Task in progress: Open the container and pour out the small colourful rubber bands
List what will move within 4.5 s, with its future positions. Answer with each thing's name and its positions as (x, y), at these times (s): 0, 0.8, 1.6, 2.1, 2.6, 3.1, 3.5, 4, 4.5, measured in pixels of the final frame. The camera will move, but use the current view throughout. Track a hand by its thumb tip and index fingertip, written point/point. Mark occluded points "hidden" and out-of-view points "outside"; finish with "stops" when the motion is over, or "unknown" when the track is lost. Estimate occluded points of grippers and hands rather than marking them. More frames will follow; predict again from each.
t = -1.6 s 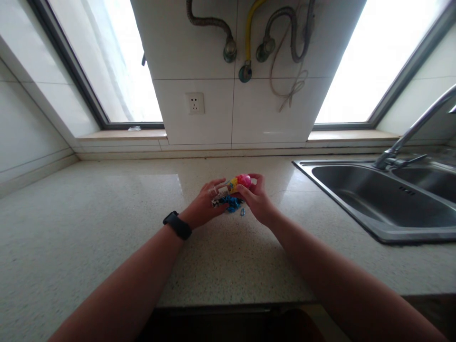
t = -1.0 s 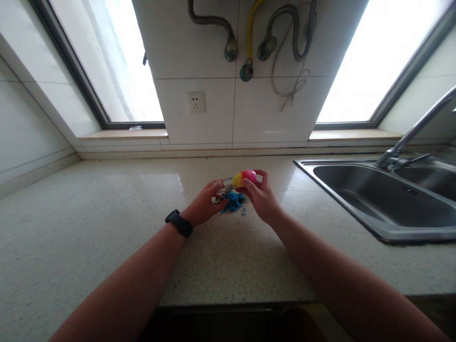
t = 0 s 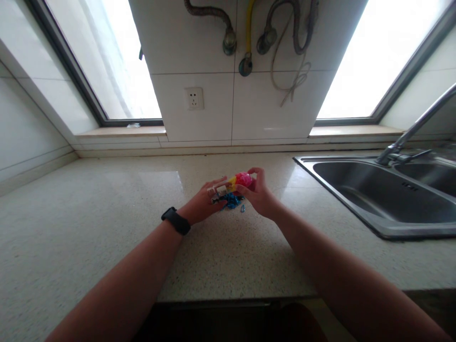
clear plastic bottle: (239, 178) (242, 176) (249, 174) (250, 174) (250, 174) (242, 176) (228, 181) stops
left hand: (225, 203)/(231, 181) (223, 197)/(227, 183) (223, 198)/(228, 186) (222, 196)/(227, 190) (221, 195)/(225, 188) (227, 197)/(224, 179) (230, 195)/(230, 182) stops

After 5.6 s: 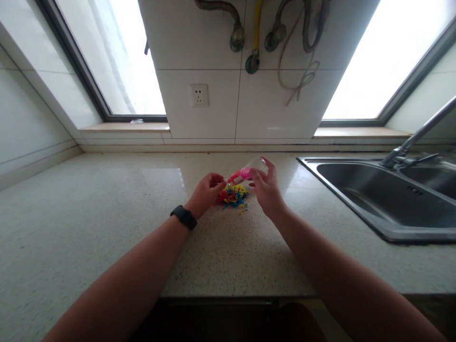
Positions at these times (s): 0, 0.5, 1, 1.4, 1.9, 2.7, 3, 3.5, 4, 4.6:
clear plastic bottle: (242, 175) (240, 175) (242, 174) (255, 169) (252, 172) (249, 174) (256, 169) (253, 174) (258, 168) (252, 173)
right hand: (251, 169)/(260, 159) (249, 171)/(258, 160) (250, 170)/(260, 160) (256, 171)/(268, 153) (250, 178)/(258, 155) (249, 178)/(259, 155) (251, 176)/(262, 154) (251, 176)/(262, 155) (255, 174)/(267, 153) (251, 178)/(261, 156)

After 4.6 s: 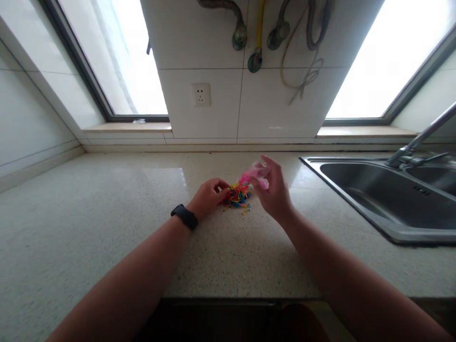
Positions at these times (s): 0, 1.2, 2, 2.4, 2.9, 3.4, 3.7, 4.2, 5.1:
clear plastic bottle: (254, 174) (257, 172) (251, 178) (252, 178) (256, 177) (264, 171) (276, 164) (240, 209) (228, 204)
left hand: (228, 191)/(228, 189) (228, 193)/(228, 191) (227, 214)/(226, 212) (233, 212)/(229, 215) (235, 213)/(232, 215) (235, 214)/(231, 215) (231, 214)/(230, 213) (246, 231)/(242, 187) (235, 212)/(226, 202)
right hand: (253, 179)/(263, 157) (253, 180)/(263, 156) (253, 181)/(261, 158) (254, 181)/(264, 157) (258, 178)/(269, 156) (266, 171)/(279, 155) (286, 160)/(293, 159) (250, 194)/(246, 187) (254, 187)/(258, 174)

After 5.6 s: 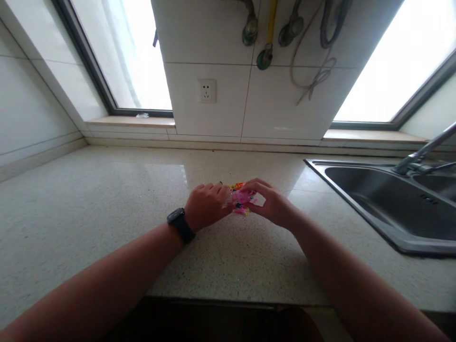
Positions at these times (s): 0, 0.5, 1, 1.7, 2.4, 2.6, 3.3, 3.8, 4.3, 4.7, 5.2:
clear plastic bottle: (224, 200) (225, 199) (227, 200) (225, 200) (222, 198) (211, 185) (235, 205) (232, 205) stops
pink bottle cap: (241, 199) (241, 198) (243, 201) (241, 201) (231, 192) (211, 171) (246, 193) stops
left hand: (236, 206)/(224, 197) (239, 207)/(224, 198) (236, 207)/(226, 199) (238, 209)/(227, 199) (233, 199)/(225, 191) (214, 177)/(216, 178) (241, 207)/(238, 199) (241, 206)/(242, 200) (240, 205)/(236, 200) stops
right hand: (246, 205)/(241, 194) (242, 202)/(241, 193) (244, 210)/(241, 192) (245, 195)/(249, 205) (248, 195)/(257, 208) (250, 192)/(256, 201) (247, 199)/(242, 189) (247, 197)/(242, 187) (255, 204)/(250, 197) (248, 201)/(242, 188) (247, 198)/(242, 192)

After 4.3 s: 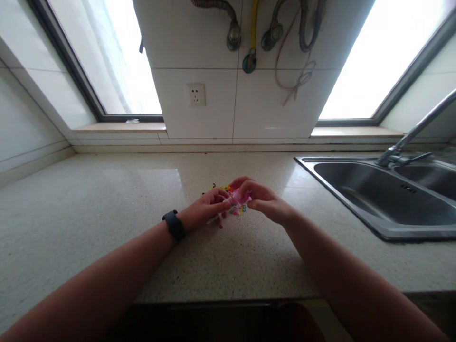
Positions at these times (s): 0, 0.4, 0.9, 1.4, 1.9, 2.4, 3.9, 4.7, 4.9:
clear plastic bottle: (224, 207) (224, 208) (223, 208) (223, 208) (224, 209) (224, 208) (150, 168) (144, 170) (146, 169)
pink bottle cap: (239, 197) (240, 196) (239, 196) (240, 197) (239, 197) (240, 196) (241, 189) (199, 177) (184, 170)
left hand: (231, 205)/(229, 201) (230, 205)/(228, 202) (231, 206)/(228, 202) (232, 206)/(229, 203) (232, 208)/(229, 204) (232, 206)/(229, 202) (155, 169)/(157, 157) (153, 169)/(141, 149) (156, 170)/(146, 157)
right hand: (246, 204)/(240, 197) (239, 201)/(233, 189) (238, 198)/(234, 193) (249, 190)/(239, 189) (240, 202)/(236, 195) (241, 203)/(235, 196) (240, 198)/(234, 183) (199, 184)/(199, 173) (183, 176)/(184, 167)

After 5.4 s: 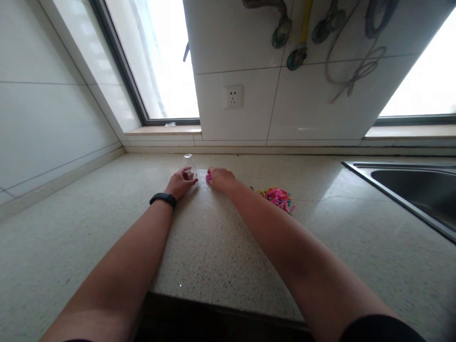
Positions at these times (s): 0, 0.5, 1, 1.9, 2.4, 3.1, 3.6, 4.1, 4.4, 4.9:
left hand: (199, 180)/(192, 169) (199, 179)/(192, 170) (200, 180)/(194, 169) (200, 180)/(191, 167) (201, 179)/(192, 167) (218, 178)/(211, 162) (264, 215)/(254, 191) (274, 204)/(271, 191) (272, 195)/(269, 189) (266, 196)/(264, 183)
right hand: (209, 179)/(210, 174) (212, 184)/(212, 177) (209, 177)/(208, 172) (210, 183)/(208, 168) (210, 183)/(208, 170) (248, 212)/(245, 187) (268, 212)/(264, 191) (272, 200)/(270, 183) (276, 189)/(271, 180) (280, 194)/(272, 176)

